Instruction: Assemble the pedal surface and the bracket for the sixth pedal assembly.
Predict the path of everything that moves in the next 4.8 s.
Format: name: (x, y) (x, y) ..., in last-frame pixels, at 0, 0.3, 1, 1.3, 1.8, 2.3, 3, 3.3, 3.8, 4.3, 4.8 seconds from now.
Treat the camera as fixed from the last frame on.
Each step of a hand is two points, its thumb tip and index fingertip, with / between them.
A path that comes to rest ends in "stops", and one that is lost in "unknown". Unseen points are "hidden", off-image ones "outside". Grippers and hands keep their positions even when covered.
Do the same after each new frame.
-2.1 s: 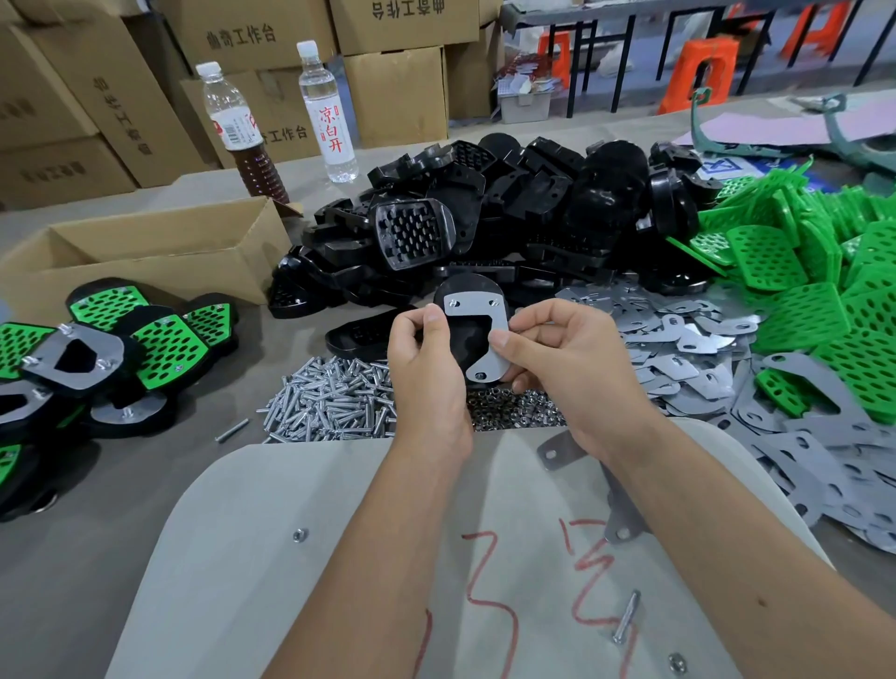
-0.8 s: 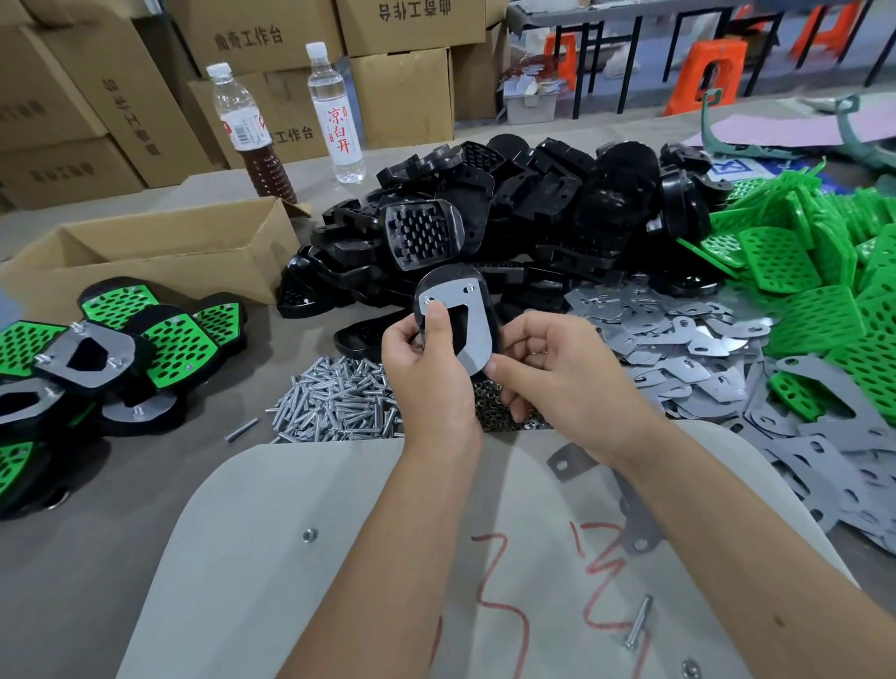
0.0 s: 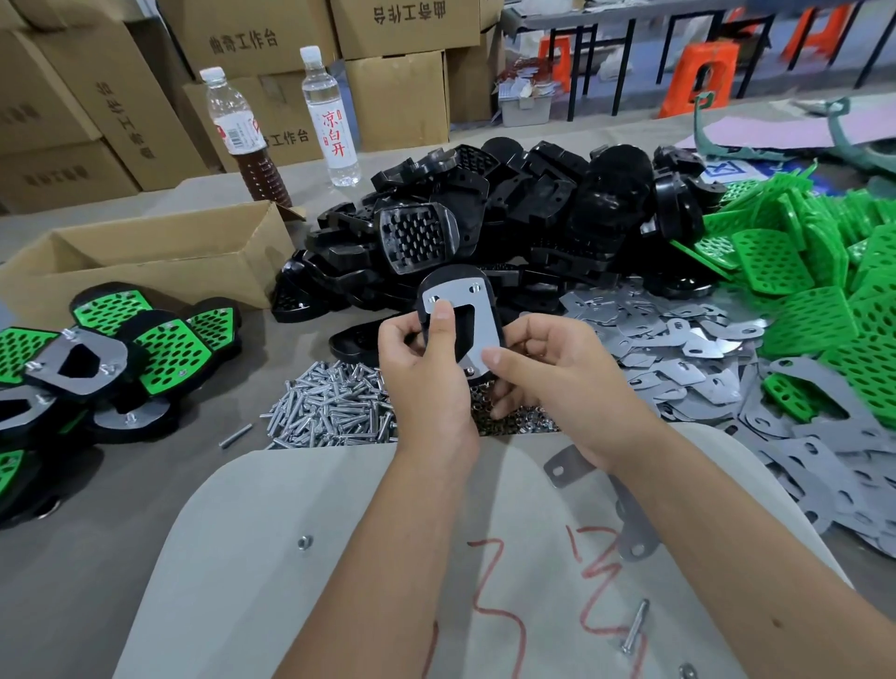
black pedal with green insert: (459, 322) (462, 327) (465, 326) (462, 327) (470, 323) (469, 322) (482, 326) (474, 330) (480, 329) (487, 327) (488, 331)
hook-shaped metal bracket: (482, 318) (485, 323) (492, 316) (488, 317) (496, 313) (495, 314) (508, 317) (499, 321) (506, 319) (515, 318) (513, 325)
hook-shaped metal bracket: (589, 469) (589, 469) (589, 469) (589, 469) (589, 469) (589, 469) (589, 469) (613, 479) (648, 327) (604, 315) hidden
hook-shaped metal bracket: (647, 536) (647, 536) (647, 536) (647, 536) (647, 536) (647, 536) (647, 536) (647, 536) (647, 536) (658, 498) (680, 471)
left hand: (439, 306)/(436, 321) (447, 310)/(443, 324) (455, 312)/(463, 314) (451, 313)/(463, 327) (459, 311)/(457, 319) (456, 312)/(459, 320) (468, 309)/(465, 324) (460, 315)/(452, 333) (465, 316)/(463, 329) (475, 314)/(475, 323) (474, 319)/(475, 328)
right hand: (487, 353)/(488, 359) (490, 356)/(489, 361) (503, 347)/(495, 344) (497, 346)/(493, 348) (503, 345)/(500, 341) (499, 347)/(500, 344) (542, 381)/(571, 380) (553, 467)/(563, 421) (623, 280)/(630, 325) (591, 487)/(588, 412) (597, 447)/(618, 425)

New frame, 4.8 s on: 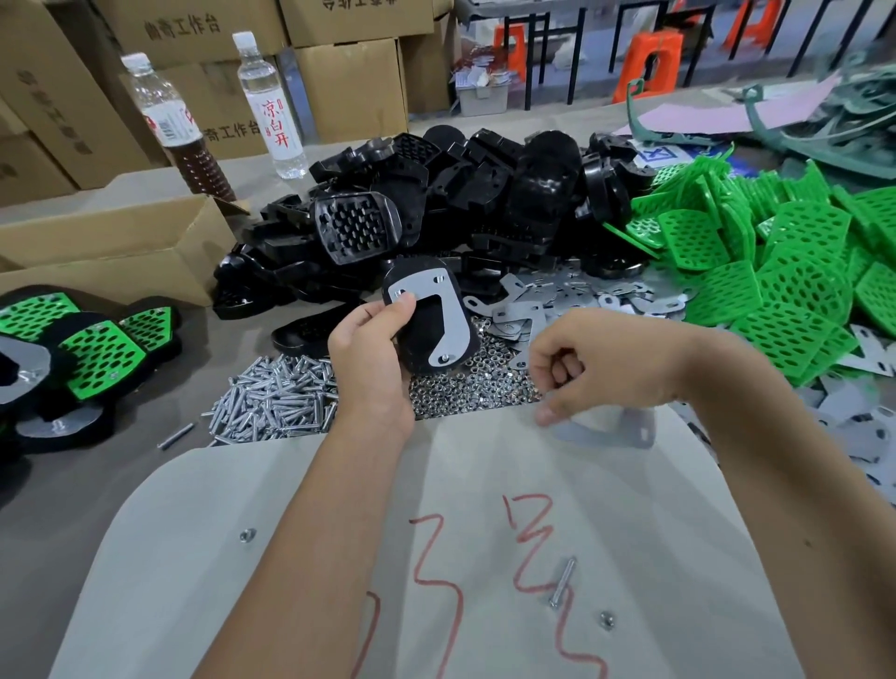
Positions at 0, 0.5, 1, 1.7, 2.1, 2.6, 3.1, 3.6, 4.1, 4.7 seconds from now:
black pedal with green insert: (428, 315) (437, 316) (411, 309) stops
hook-shaped metal bracket: (452, 308) (465, 307) (409, 282) (443, 290) (443, 287) (444, 290) stops
hook-shaped metal bracket: (603, 435) (506, 262) (433, 283) (419, 311) (418, 313) (415, 320) (414, 321) stops
left hand: (414, 304)/(415, 312) (435, 304)/(425, 315) (412, 309)/(390, 323) (420, 318)/(403, 321) (412, 317)/(397, 315) (404, 308)/(393, 322) (403, 305)/(392, 320) (402, 308)/(400, 307) (399, 308)/(413, 302) (406, 300)/(413, 304)
right hand: (534, 420)/(552, 398) (547, 240)/(547, 258) (453, 315)/(451, 315) (455, 322)/(443, 326) (457, 327)/(446, 331) (457, 324)/(458, 324) (466, 322)/(454, 317) (460, 321)/(474, 310) (457, 317)/(463, 308) (448, 325)/(447, 314)

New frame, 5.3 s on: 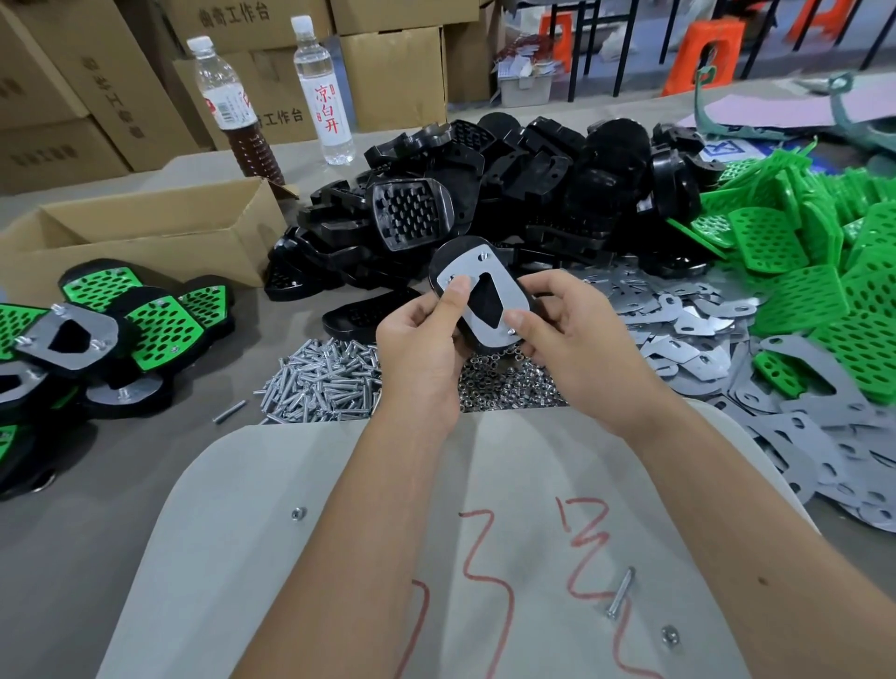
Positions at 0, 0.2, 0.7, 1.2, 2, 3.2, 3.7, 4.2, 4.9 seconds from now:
black pedal with green insert: (479, 294) (480, 290) (469, 290) (463, 292) (433, 294) (484, 312) (497, 322) (492, 324) (476, 318)
hook-shaped metal bracket: (505, 281) (507, 277) (498, 280) (491, 286) (462, 287) (511, 306) (518, 329) (516, 328) (499, 325)
hook-shaped metal bracket: (470, 312) (471, 310) (461, 311) (452, 313) (430, 314) (470, 327) (476, 339) (479, 341) (464, 334)
left hand: (467, 289)/(473, 305) (464, 293)/(467, 302) (452, 293)/(457, 292) (448, 291)/(455, 290) (423, 289)/(422, 291) (473, 302)/(469, 304) (485, 304)/(489, 304) (482, 302)/(479, 298) (465, 301)/(464, 306)
right hand: (509, 311)/(505, 298) (513, 308)/(507, 294) (504, 314)/(494, 296) (499, 318)/(491, 305) (502, 357)/(491, 334) (523, 293)/(525, 281) (512, 298)/(522, 286) (523, 303)/(517, 294) (499, 310)/(522, 309)

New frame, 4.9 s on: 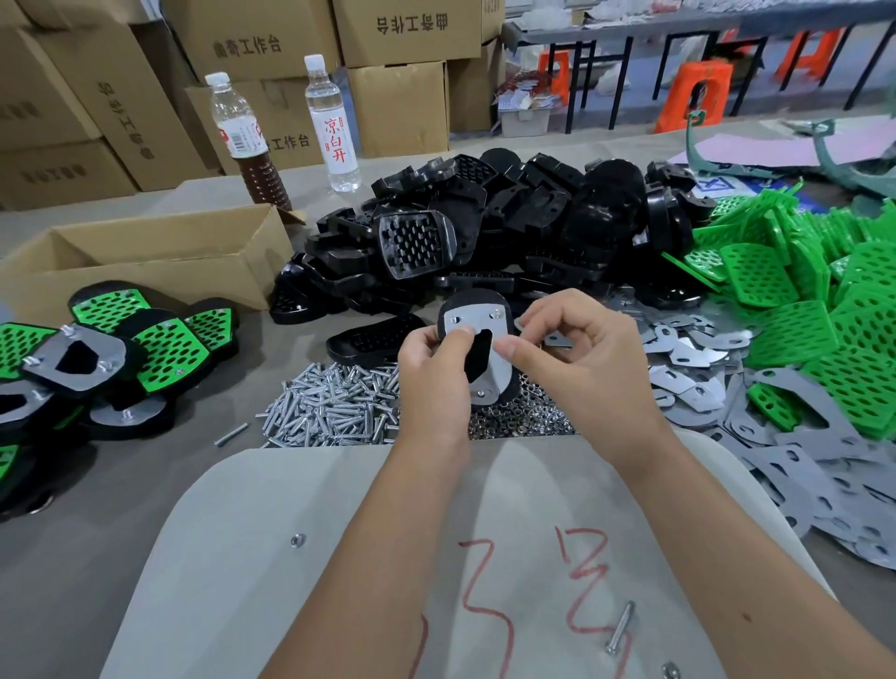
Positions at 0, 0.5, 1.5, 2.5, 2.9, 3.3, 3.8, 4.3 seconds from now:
black pedal with green insert: (477, 346) (476, 345) (481, 346) (516, 337) (495, 332) (516, 330) (496, 331) (480, 338)
hook-shaped metal bracket: (465, 361) (465, 361) (470, 361) (526, 333) (498, 327) (522, 325) (495, 325) (469, 345)
small steel nut: (515, 329) (495, 313) (499, 316) hidden hidden hidden hidden (504, 312)
left hand: (466, 329)/(466, 334) (468, 328)/(465, 335) (467, 328)/(463, 324) (529, 326)/(504, 331) (504, 317)/(482, 325) (523, 327)/(500, 328) (496, 321)/(480, 321) (469, 317)/(461, 319)
right hand: (500, 340)/(523, 339) (493, 343)/(498, 302) (505, 341)/(496, 306) (554, 291)/(563, 332) (534, 305)/(540, 335) (556, 302)/(558, 345) (530, 302)/(539, 324) (523, 303)/(512, 328)

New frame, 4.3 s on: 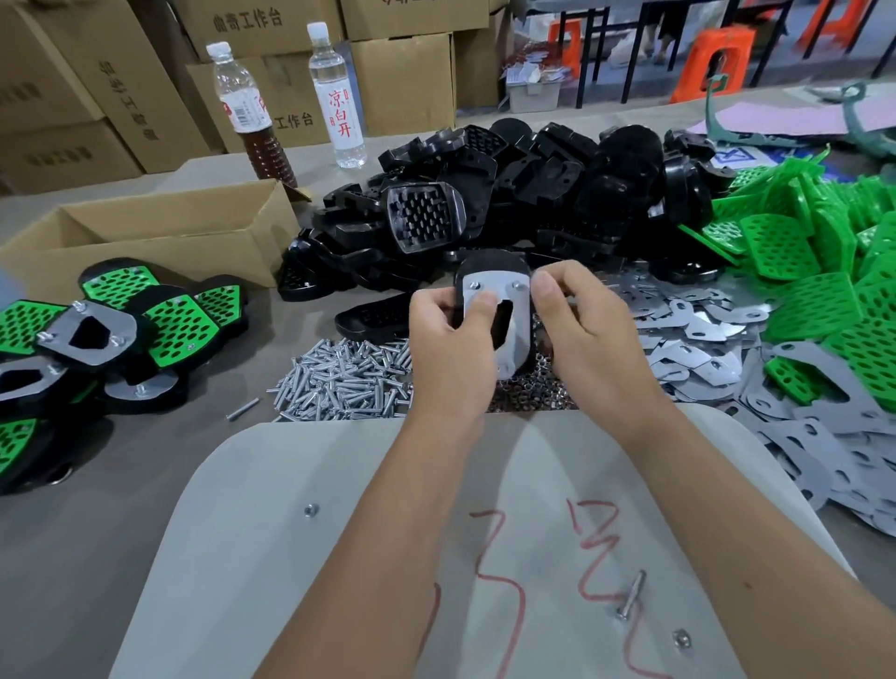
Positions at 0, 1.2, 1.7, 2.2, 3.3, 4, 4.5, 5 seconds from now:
black pedal with green insert: (493, 312) (519, 296) (515, 296) (442, 286) (474, 312) (521, 322) stops
hook-shaped metal bracket: (519, 316) hidden hidden (471, 290) (499, 302) (542, 345) stops
hook-shaped metal bracket: (482, 319) hidden hidden (437, 306) (454, 326) (520, 340) stops
small steel nut: (518, 286) hidden (544, 300) (466, 259) (472, 274) hidden hidden hidden
left hand: (482, 290)/(473, 293) (506, 323)/(511, 285) (521, 304)/(505, 272) (437, 275)/(429, 275) (464, 294)/(476, 293) (526, 324)/(499, 313) (525, 314)/(511, 304) (519, 311)/(507, 303)
right hand: (538, 275)/(526, 301) (563, 312)/(522, 273) (559, 298)/(533, 276) (515, 358)/(512, 352) (522, 299)/(526, 289) (524, 304)/(526, 289) (529, 304)/(532, 288) (531, 303)/(530, 294)

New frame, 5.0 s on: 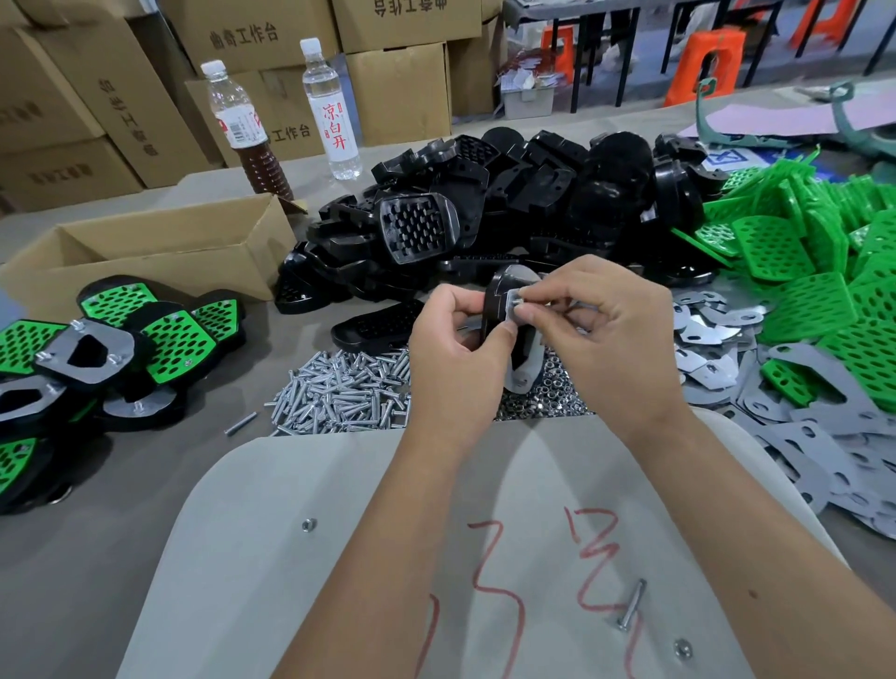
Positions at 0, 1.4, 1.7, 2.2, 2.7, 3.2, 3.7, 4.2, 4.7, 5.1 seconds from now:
black pedal with green insert: (514, 325) (492, 307) stops
small steel nut: (515, 301) (513, 296) (518, 296) (521, 296) (528, 289) (522, 288) (523, 292) (524, 292) hidden hidden
left hand: (510, 319)/(498, 312) (502, 317)/(494, 294) (510, 313)/(506, 297) (508, 320)/(513, 297) (512, 315)/(520, 307) (509, 312)/(519, 307) (511, 316)/(519, 318) (509, 319)/(517, 305) (511, 315)/(520, 294) (507, 317)/(519, 303)
right hand: (522, 311)/(520, 303) (517, 307)/(515, 304) (522, 301)/(517, 302) (526, 298)/(526, 308) (536, 289)/(553, 336) (530, 292)/(537, 326) (533, 287)/(539, 316) (536, 281)/(550, 319) (530, 286)/(543, 323) (523, 298)/(529, 315)

